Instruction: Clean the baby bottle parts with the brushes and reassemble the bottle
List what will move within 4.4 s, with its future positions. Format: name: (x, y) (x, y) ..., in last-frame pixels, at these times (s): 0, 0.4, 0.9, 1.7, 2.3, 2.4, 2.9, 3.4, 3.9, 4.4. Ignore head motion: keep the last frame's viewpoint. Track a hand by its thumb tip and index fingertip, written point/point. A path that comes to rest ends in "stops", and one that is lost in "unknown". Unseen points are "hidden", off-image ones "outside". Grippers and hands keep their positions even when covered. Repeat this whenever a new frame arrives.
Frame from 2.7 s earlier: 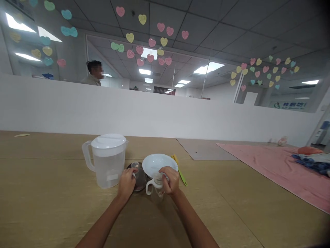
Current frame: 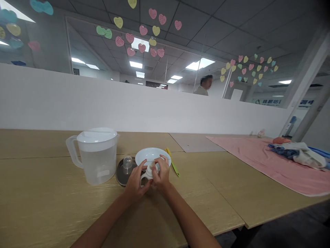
left hand: (150, 179)/(146, 160) (150, 179)/(147, 168) (147, 178)/(148, 170) (152, 179)/(152, 168) (151, 179)/(150, 165) (150, 179)/(150, 164) (148, 177)/(147, 162) (132, 164)/(132, 156) (132, 165)/(131, 160) (132, 167)/(130, 162)
right hand: (154, 167)/(152, 166) (159, 163)/(156, 168) (144, 181)/(139, 177) (157, 162)/(159, 152) (153, 172)/(151, 159) (153, 171)/(151, 157) (147, 168)/(148, 157) (147, 169)/(148, 160) (147, 169)/(149, 160) (147, 169)/(150, 162)

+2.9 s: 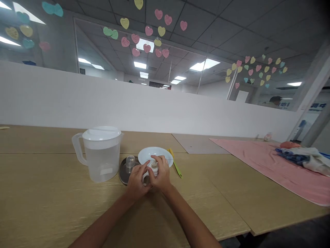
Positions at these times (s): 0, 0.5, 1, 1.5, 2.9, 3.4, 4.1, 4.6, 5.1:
clear dome bottle cap: (130, 163) (132, 164) (133, 165) (133, 166) (146, 159) stops
left hand: (151, 177)/(150, 162) (135, 163)/(136, 155) (135, 165)/(134, 159) (135, 166)/(133, 161) (144, 166)/(141, 158) (143, 166)/(142, 158) stops
right hand: (150, 168)/(151, 157) (150, 169)/(151, 159) (150, 169)/(153, 160) (150, 168)/(153, 162) (150, 169)/(152, 161) (150, 168)/(153, 163) stops

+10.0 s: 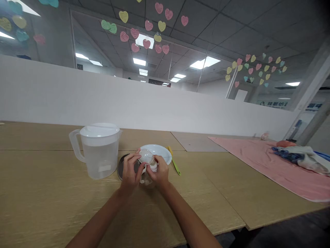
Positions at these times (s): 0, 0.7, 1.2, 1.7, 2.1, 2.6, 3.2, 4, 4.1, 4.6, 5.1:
clear dome bottle cap: (146, 156) (153, 159) (153, 161) stops
left hand: (143, 163)/(141, 156) (147, 168)/(148, 157) (148, 170)/(151, 159) (148, 170)/(151, 161) (147, 170)/(150, 161) (147, 170)/(150, 161) (146, 170)/(148, 166) (146, 167)/(148, 170) stops
right hand: (149, 164)/(152, 158) (152, 165)/(160, 154) (151, 167)/(157, 154) (152, 167)/(157, 156) (151, 167)/(157, 156) (150, 168)/(155, 157) stops

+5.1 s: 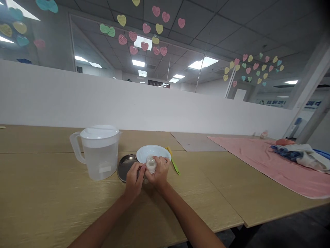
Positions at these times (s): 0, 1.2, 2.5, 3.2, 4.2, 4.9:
clear dome bottle cap: (151, 163) (154, 163) (157, 161) (170, 149) (166, 151) (164, 159)
left hand: (143, 166)/(146, 171) (144, 172)/(146, 168) (156, 179)/(147, 178) (156, 180)/(148, 178) (155, 179)/(151, 176) (155, 179)/(151, 175)
right hand: (147, 167)/(151, 158) (152, 167)/(153, 158) (157, 164)/(159, 155) (170, 156)/(174, 150) (165, 154)/(169, 149) (163, 156)/(164, 152)

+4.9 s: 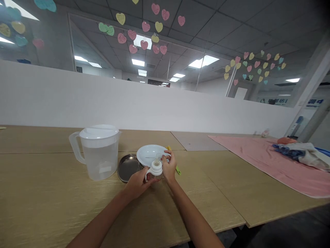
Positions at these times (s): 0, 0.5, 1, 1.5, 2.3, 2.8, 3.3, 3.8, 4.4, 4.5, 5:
white collar with nipple: (157, 165) (157, 165) (156, 165) (157, 166) (156, 165) (156, 165) (157, 165) (156, 162) (162, 156) (166, 152) (176, 149)
clear dome bottle cap: (165, 158) (161, 159) (149, 156) stops
right hand: (164, 156)/(165, 152) (165, 154)/(163, 155) (165, 156)/(160, 157) (154, 164)/(155, 165) (154, 162)/(158, 166) (152, 166)/(154, 161) (166, 159)/(167, 148) (166, 160)/(169, 149) (160, 159)/(163, 150) (163, 156)/(168, 147) (172, 150)/(179, 145)

